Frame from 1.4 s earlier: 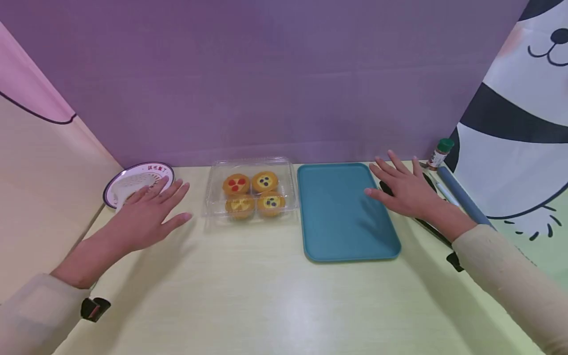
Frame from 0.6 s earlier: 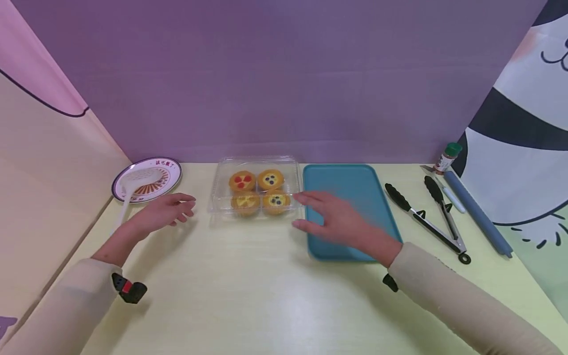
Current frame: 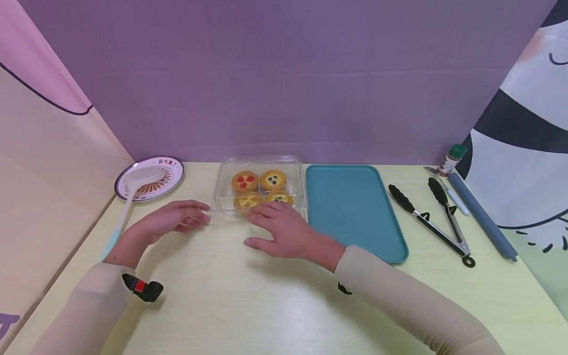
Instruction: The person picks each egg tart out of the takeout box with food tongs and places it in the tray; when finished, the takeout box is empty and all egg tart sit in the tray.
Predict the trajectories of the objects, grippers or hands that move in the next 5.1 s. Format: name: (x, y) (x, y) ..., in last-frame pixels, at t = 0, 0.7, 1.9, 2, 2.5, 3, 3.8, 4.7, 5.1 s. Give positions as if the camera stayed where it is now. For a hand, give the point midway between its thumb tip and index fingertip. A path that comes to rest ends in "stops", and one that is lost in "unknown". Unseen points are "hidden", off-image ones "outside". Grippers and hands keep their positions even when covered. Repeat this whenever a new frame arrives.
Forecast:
left hand: (200, 211) (209, 210) (215, 215) stops
right hand: (240, 228) (230, 216) (223, 211) (222, 212) (222, 209) (223, 208) (224, 205) (221, 199) (218, 193)

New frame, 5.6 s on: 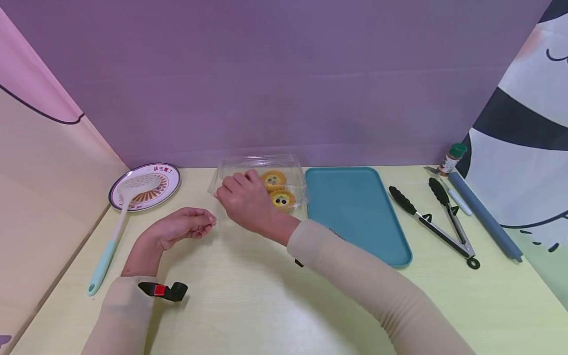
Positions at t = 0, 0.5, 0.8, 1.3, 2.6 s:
clear plastic hinged takeout box: (261, 185) (261, 185) (262, 184) (264, 182) (264, 173)
right hand: (213, 191) (214, 175) (217, 168) (212, 150) (234, 135)

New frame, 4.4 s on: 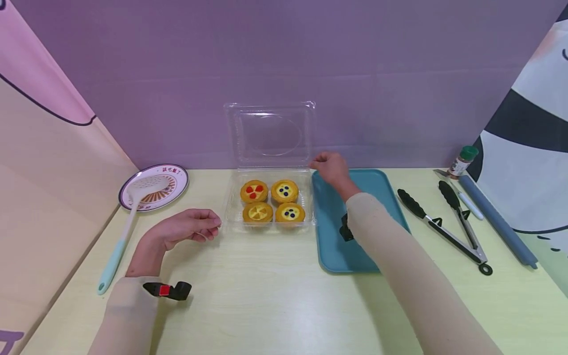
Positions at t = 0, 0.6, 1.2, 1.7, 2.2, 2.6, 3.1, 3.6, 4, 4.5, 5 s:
right hand: (302, 166) (300, 161) (300, 162) (305, 159) (343, 178) (401, 184) (442, 211) (438, 215) stops

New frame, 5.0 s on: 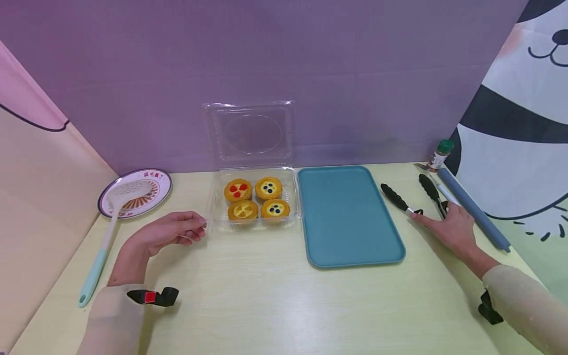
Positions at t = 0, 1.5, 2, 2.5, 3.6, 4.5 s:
black-tipped metal food tongs: (430, 216) (426, 200) (410, 178) (383, 165) (335, 171) (312, 181)
right hand: (418, 210) (411, 195) (396, 171) (367, 164) (324, 173) (300, 179)

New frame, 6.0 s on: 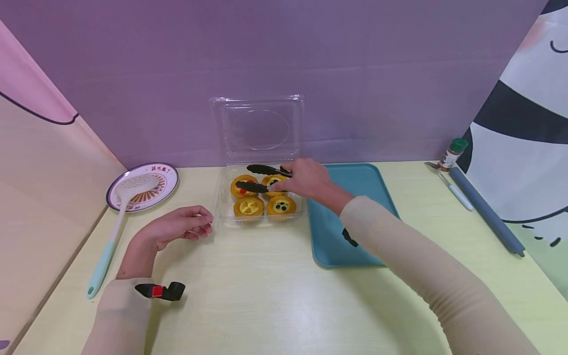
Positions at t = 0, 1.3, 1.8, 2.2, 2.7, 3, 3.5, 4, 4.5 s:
egg tart with red topping: (244, 186) (244, 186) (244, 186) (244, 186) (241, 186) (241, 186) (240, 184) (238, 179) (248, 167)
right hand: (267, 177) (264, 182) (263, 183) (261, 187) (260, 186) (260, 183) (261, 182) (262, 179) (276, 169)

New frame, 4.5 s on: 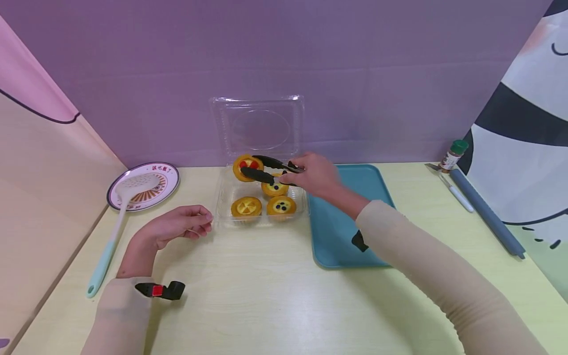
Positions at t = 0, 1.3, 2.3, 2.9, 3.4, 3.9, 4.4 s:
black-tipped metal food tongs: (288, 175) (366, 174) (367, 185) stops
egg tart with red topping: (248, 168) (322, 160) (329, 175) (327, 177) stops
right hand: (276, 170) (355, 171) (357, 182) (354, 183) (352, 184) (352, 190) (352, 183)

